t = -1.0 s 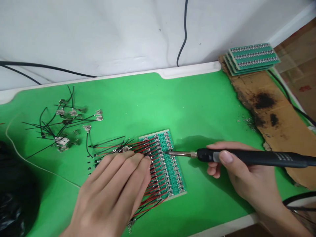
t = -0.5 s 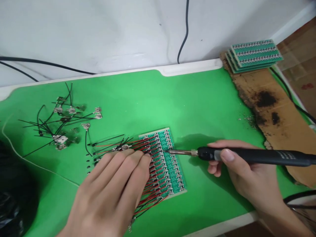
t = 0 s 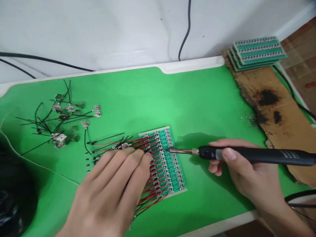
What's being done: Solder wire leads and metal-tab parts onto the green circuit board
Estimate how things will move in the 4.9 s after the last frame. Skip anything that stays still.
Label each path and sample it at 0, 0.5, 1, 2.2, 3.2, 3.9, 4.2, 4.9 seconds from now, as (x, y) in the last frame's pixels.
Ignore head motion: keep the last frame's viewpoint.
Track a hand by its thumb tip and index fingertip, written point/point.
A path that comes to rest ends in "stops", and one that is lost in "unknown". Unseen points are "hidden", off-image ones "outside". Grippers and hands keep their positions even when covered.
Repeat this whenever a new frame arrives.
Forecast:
black soldering iron: (243, 155) (245, 155) (249, 153) (259, 159) (254, 159) (251, 157) (249, 156) (247, 154)
metal tab with black lead: (85, 125) (85, 125) (85, 125) (76, 133) (47, 142) (124, 152) (132, 150) (128, 164)
left hand: (138, 173)/(149, 161) (140, 171)/(149, 162) (146, 162)/(151, 162) (54, 142)/(73, 134) (34, 152)/(53, 147) (116, 161)/(124, 154) (126, 157)/(136, 149) (124, 160)/(132, 160)
right hand: (217, 150)/(208, 146) (220, 148)/(212, 146) (229, 143)/(215, 145) (232, 156)/(222, 154) (233, 157)/(221, 156) (231, 154)/(220, 153) (229, 152)/(219, 152) (228, 150)/(222, 151)

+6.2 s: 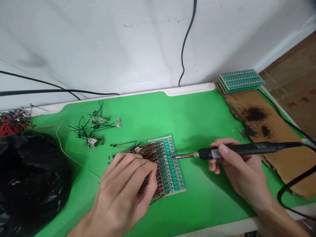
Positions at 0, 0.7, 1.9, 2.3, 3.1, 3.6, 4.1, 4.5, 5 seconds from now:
black soldering iron: (232, 151) (228, 152) (226, 151) (226, 151) (230, 156) stops
right hand: (217, 144)/(211, 148) (210, 145)/(206, 149) (210, 146)/(206, 149) (210, 144)/(206, 149) (213, 150)/(209, 152) (213, 150)/(209, 152) (211, 149)/(209, 151) (211, 150)/(209, 151) (211, 152)/(208, 151)

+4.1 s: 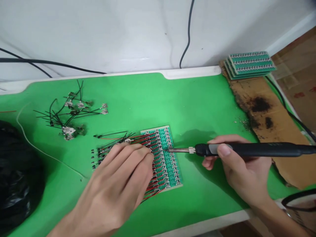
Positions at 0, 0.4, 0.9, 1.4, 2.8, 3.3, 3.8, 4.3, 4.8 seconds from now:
black soldering iron: (235, 150) (234, 150) (235, 152) (237, 155) (237, 154) (234, 156) (239, 157) (236, 161) (239, 162)
left hand: (148, 164)/(155, 162) (146, 166)/(153, 160) (147, 166)/(154, 160) (148, 166)/(154, 159) (145, 168)/(154, 160) (147, 168)/(155, 160) (146, 164)/(153, 160) (116, 143)/(123, 139) (92, 114)/(95, 113)
right hand: (216, 142)/(210, 144) (216, 144)/(211, 144) (215, 146)/(210, 144) (215, 153)/(211, 149) (213, 152)/(210, 149) (214, 152)/(211, 148) (220, 157)/(216, 153) (223, 153)/(220, 149) (218, 161)/(218, 155)

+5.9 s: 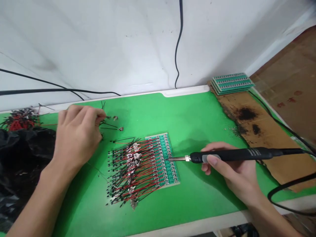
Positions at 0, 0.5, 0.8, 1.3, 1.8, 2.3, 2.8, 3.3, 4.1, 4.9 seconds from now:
metal tab with black lead: (116, 118) (130, 137) (144, 160) hidden hidden hidden hidden hidden hidden hidden
left hand: (97, 116)/(103, 119) (138, 149)/(136, 130) (147, 158)/(155, 155) (140, 160)/(151, 157) (148, 162)/(155, 158) (149, 160)/(155, 161) (151, 160)/(157, 162) (150, 161)/(158, 163) stops

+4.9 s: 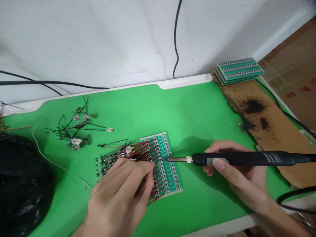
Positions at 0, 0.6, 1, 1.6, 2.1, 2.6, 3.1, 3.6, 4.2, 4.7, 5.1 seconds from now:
black soldering iron: (233, 159) (233, 159) (233, 159) (235, 160) (234, 159) (239, 158) (247, 159) (244, 158) (239, 158) stops
left hand: (146, 171)/(155, 176) (148, 170)/(156, 177) (147, 170)/(156, 171) (148, 169)/(155, 168) (150, 171)/(157, 169) (152, 170)/(156, 166) (152, 167)/(157, 165) (152, 166)/(157, 163) (149, 169)/(158, 168) (150, 172)/(159, 169) (150, 164)/(157, 163)
right hand: (211, 156)/(207, 154) (211, 156)/(206, 155) (209, 159)/(205, 155) (211, 158)/(208, 155) (211, 159)/(208, 156) (217, 158)/(213, 153) (226, 156)/(219, 157) (221, 156)/(216, 153) (220, 156)/(215, 153) (220, 152)/(217, 151) (223, 154)/(220, 152)

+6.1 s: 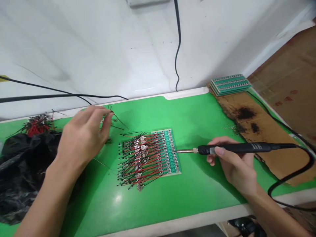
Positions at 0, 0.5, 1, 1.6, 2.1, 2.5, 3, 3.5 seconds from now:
black soldering iron: (228, 149) (221, 145) (219, 144) (221, 147) (220, 146) (221, 146) (219, 145) (218, 145)
metal tab with black lead: (112, 114) (144, 147) hidden hidden hidden hidden hidden hidden
left hand: (111, 118)/(113, 115) (144, 147)/(146, 139) (150, 152)/(157, 150) (153, 154)/(158, 155) (153, 155)/(157, 155) (153, 157)/(158, 157) stops
right hand: (213, 147)/(210, 145) (207, 145)/(203, 144) (205, 144)/(202, 144) stops

